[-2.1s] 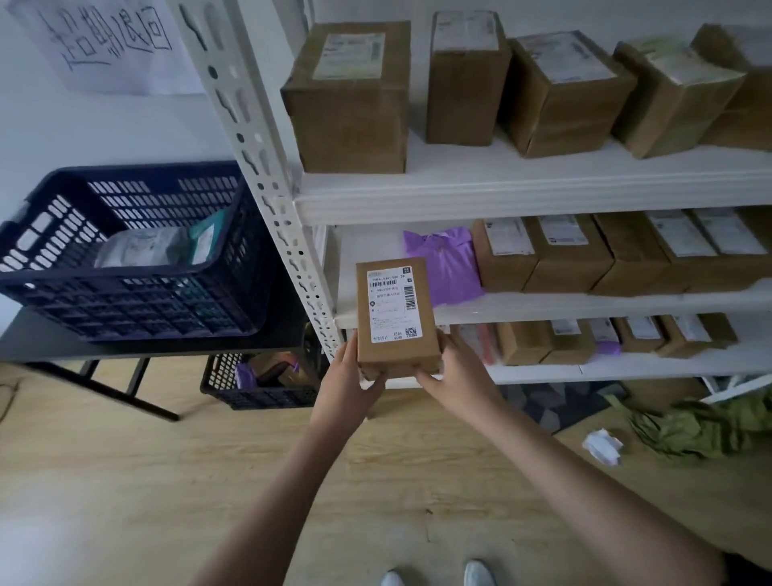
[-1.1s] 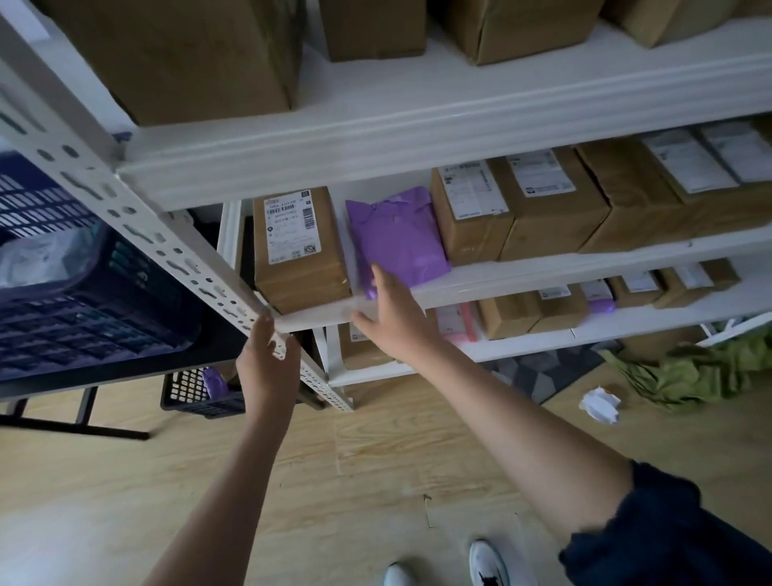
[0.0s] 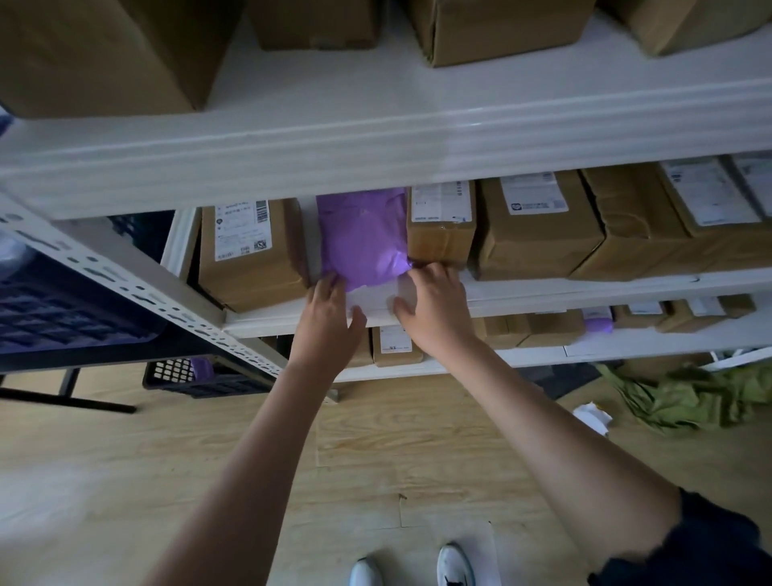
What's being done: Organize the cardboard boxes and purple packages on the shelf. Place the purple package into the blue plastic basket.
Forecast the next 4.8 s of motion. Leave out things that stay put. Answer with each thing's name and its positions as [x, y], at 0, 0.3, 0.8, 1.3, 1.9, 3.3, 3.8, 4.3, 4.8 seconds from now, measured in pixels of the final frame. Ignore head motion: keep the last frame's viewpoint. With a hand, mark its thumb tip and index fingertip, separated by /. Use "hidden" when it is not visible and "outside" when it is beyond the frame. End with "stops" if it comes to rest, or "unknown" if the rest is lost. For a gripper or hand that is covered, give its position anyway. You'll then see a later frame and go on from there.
purple plastic mailer package: [363, 236] [360, 247] [352, 251] [355, 277] [363, 273] [355, 288] [369, 285] [366, 275] [361, 277]
left hand: [352, 312]/[342, 288] [355, 344]/[352, 307] [345, 329]/[337, 297] [332, 363]/[334, 331] [350, 346]/[338, 304] [356, 353]/[329, 295] [374, 351]/[333, 290] [375, 340]/[335, 282] [379, 339]/[346, 289]
right hand: [393, 300]/[408, 282] [393, 289]/[402, 284] [395, 309]/[399, 292] [415, 317]/[413, 283] [414, 342]/[411, 310] [393, 343]/[397, 300] [403, 351]/[426, 288] [380, 337]/[399, 297] [373, 335]/[386, 281]

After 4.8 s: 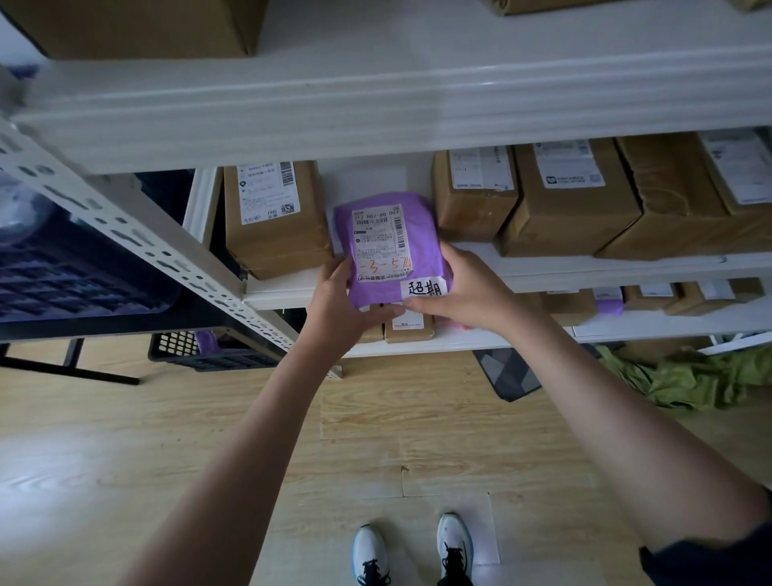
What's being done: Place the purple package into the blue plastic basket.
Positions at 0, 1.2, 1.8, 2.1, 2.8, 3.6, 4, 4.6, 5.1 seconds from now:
purple plastic mailer package: [391, 249] [405, 231] [294, 185] outside outside outside outside [10, 206] outside
left hand: [406, 312]/[371, 262] [470, 531]/[336, 338] outside/[46, 404] outside outside outside outside outside outside
right hand: [401, 307]/[413, 254] [455, 505]/[517, 270] unknown

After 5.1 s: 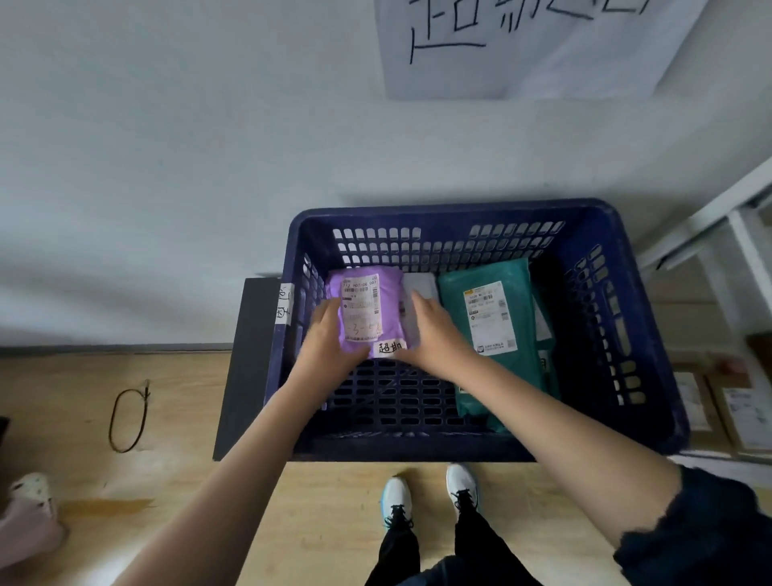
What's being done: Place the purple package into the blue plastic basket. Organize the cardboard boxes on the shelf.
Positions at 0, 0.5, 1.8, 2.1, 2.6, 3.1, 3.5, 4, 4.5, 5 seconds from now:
left hand: [367, 348]/[347, 305] [379, 358]/[359, 295] outside outside outside outside outside outside outside outside
right hand: [393, 361]/[408, 287] [456, 347]/[472, 283] outside outside outside outside outside outside outside outside

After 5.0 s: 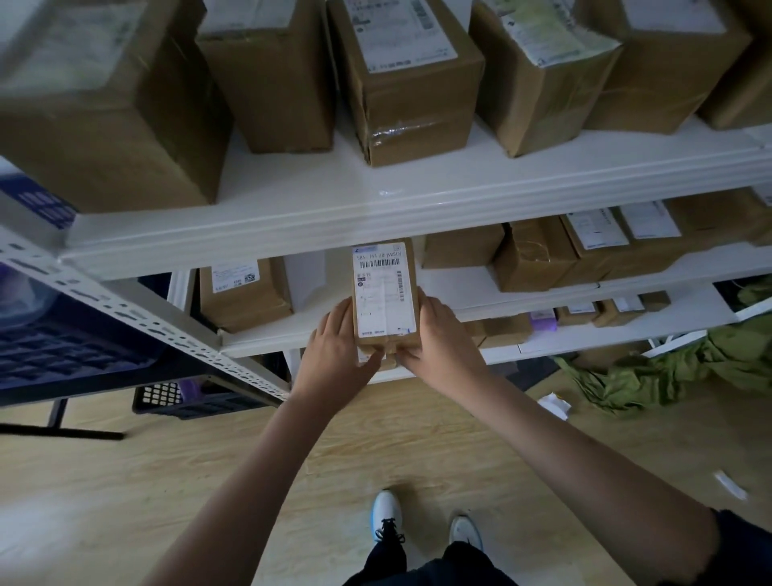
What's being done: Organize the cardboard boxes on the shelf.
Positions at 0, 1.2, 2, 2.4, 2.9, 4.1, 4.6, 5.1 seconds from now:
small narrow cardboard box with white label: [385, 296] [352, 292] [331, 275] stops
wide cardboard box with yellow-cornered label: [461, 246] [461, 246] [461, 246] [461, 246] [461, 246] [472, 269] [468, 294] [465, 348]
left hand: [382, 349]/[359, 299] [358, 338]/[332, 301] [318, 350]/[296, 338] [388, 362]/[376, 342] [423, 285]/[403, 261] [457, 331]/[431, 286] [459, 362]/[428, 303] [456, 412]/[421, 346]
right hand: [396, 351]/[415, 289] [368, 337]/[378, 286] [379, 334]/[390, 280] [484, 319]/[505, 276] [468, 287]/[502, 246] [486, 327]/[493, 280] [477, 355]/[494, 289] [478, 416]/[512, 336]

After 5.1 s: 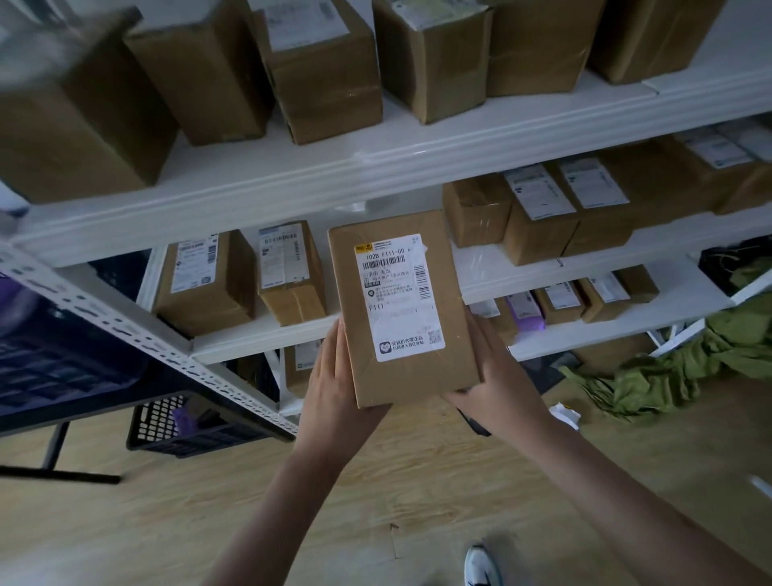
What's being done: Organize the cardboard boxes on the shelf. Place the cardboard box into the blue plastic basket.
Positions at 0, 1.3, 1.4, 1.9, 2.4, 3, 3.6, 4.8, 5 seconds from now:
wide cardboard box with yellow-cornered label: [402, 308] [365, 259] stops
small cardboard box with handwritten sticker: [476, 210] [476, 210] [476, 210] [476, 210] [476, 210] [493, 215] [495, 235] [496, 240] [490, 242]
left hand: [404, 380]/[365, 316] [365, 314]/[338, 293] [360, 314]/[334, 293] [409, 368]/[400, 340] [465, 275]/[444, 253] [487, 257]/[473, 232] [485, 300]/[438, 251] [478, 306]/[444, 264] [482, 309]/[455, 275]
right hand: [433, 388]/[457, 301] [382, 301]/[393, 244] [383, 300]/[389, 248] [486, 276]/[504, 238] [494, 262]/[513, 227] [484, 257]/[485, 231] [500, 294]/[509, 245] [512, 287]/[516, 263] [501, 293]/[501, 262]

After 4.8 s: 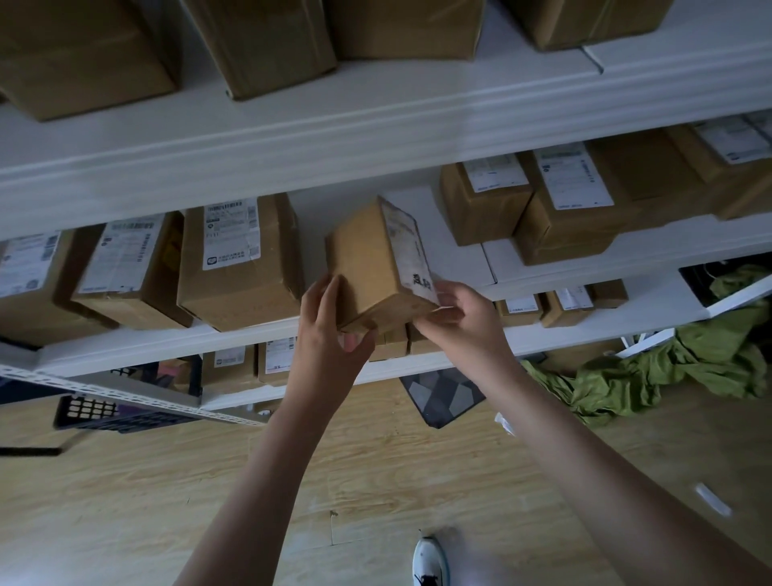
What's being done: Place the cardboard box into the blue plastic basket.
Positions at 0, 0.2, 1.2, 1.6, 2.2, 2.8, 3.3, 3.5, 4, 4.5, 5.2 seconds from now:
small cardboard box with handwritten sticker: [380, 266] [370, 270] [378, 298] [231, 407] outside outside outside outside outside outside outside
left hand: [374, 337]/[336, 281] [380, 340]/[352, 294] [375, 373]/[340, 305] [238, 524]/[153, 417] outside outside outside outside outside outside outside
right hand: [416, 318]/[424, 288] [396, 327]/[404, 285] [389, 376]/[398, 309] [278, 502]/[269, 409] outside outside outside outside outside outside outside

